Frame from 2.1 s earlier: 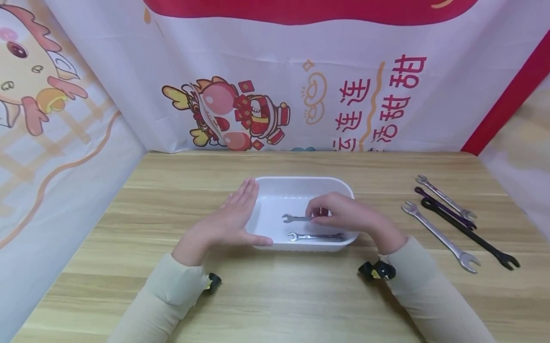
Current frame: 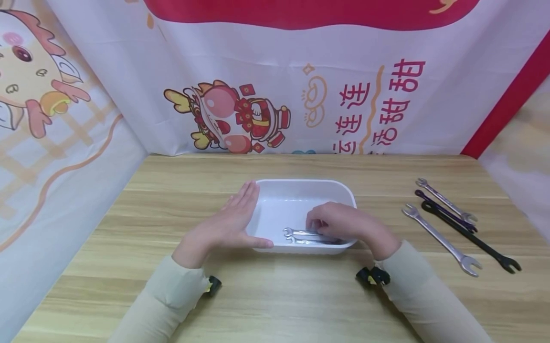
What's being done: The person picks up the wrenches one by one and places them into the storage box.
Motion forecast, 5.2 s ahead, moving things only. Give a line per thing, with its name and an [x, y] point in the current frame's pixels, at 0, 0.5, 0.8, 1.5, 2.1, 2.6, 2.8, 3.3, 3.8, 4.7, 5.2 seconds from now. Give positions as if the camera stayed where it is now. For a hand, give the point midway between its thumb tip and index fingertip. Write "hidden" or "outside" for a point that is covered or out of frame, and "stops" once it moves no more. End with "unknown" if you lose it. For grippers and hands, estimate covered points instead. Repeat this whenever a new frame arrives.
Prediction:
right hand: [307, 231] [304, 232] [303, 231] [312, 222] [324, 208] [340, 196] [346, 192] [365, 188] [381, 195] [411, 209] [419, 215]

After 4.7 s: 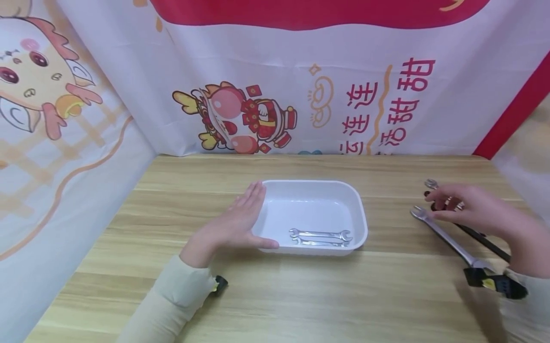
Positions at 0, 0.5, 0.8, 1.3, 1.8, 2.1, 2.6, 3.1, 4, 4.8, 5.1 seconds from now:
large silver open-end wrench: [450, 241] [450, 241] [450, 241] [447, 240] [440, 246] [437, 240] [436, 239] [437, 238] [435, 232] [440, 224] [441, 221]
right hand: [420, 211] [428, 217] [431, 223] [427, 230] [413, 239] [411, 235] [414, 238] [415, 237] [411, 230] [412, 223] [414, 222]

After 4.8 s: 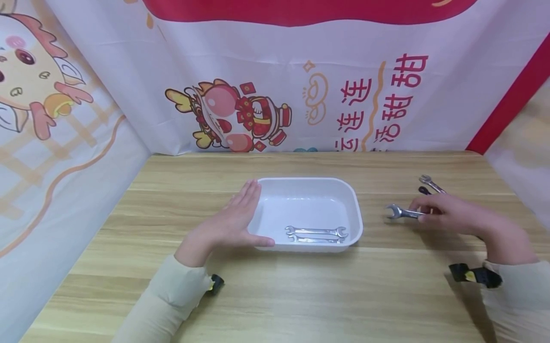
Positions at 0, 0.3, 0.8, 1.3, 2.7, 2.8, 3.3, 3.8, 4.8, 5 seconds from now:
large silver open-end wrench: [434, 219] [435, 216] [436, 215] [435, 215] [396, 204] [390, 204] [369, 199] [343, 197] [310, 207] [309, 210]
right hand: [407, 219] [408, 218] [410, 217] [410, 217] [372, 208] [367, 207] [347, 202] [322, 200] [290, 209] [289, 213]

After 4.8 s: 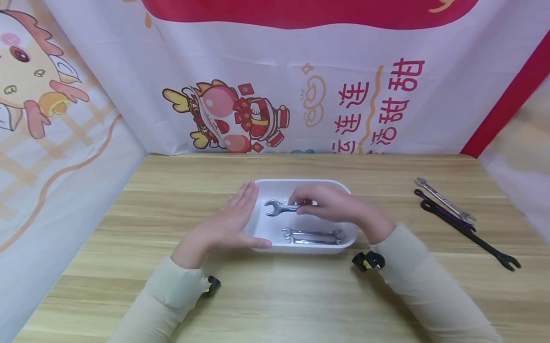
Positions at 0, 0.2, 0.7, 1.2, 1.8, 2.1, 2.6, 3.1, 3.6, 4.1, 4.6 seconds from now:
large silver open-end wrench: [308, 209] [307, 211] [306, 217] [308, 218] [308, 219] stops
right hand: [288, 211] [287, 214] [286, 219] [289, 219] [290, 219] [291, 220] [294, 224] [296, 225] [300, 224] [303, 223] [309, 223]

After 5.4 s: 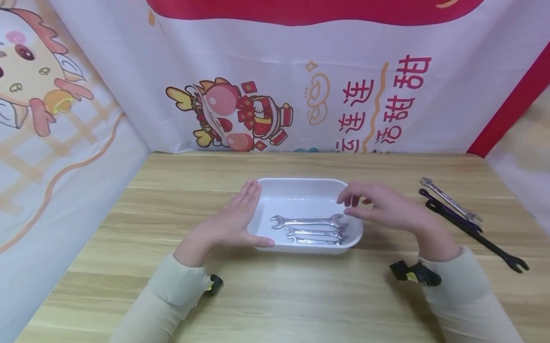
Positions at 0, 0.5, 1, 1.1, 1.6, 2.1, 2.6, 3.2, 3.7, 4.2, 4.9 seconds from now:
right hand: [336, 209] [354, 200] [370, 193] [373, 192] [393, 187] [411, 185] [432, 194] [448, 206] [452, 217] [449, 221] [437, 226]

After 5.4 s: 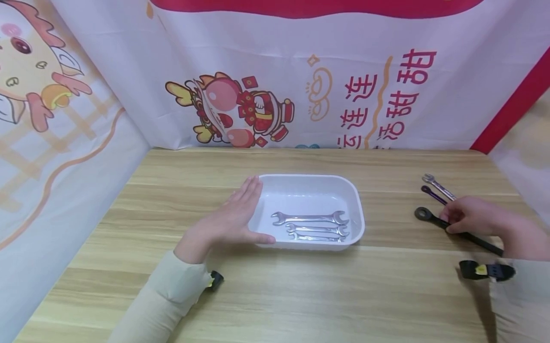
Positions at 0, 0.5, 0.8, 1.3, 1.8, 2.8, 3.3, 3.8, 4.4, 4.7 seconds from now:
long black ratchet wrench: [470, 236] [472, 231] [471, 230] [471, 228] [471, 226] [465, 216] [451, 209] [433, 202] [407, 195] [392, 194]
right hand: [439, 226] [441, 218] [439, 223] [435, 221] [436, 218] [432, 209] [417, 205] [399, 200] [376, 194] [361, 193]

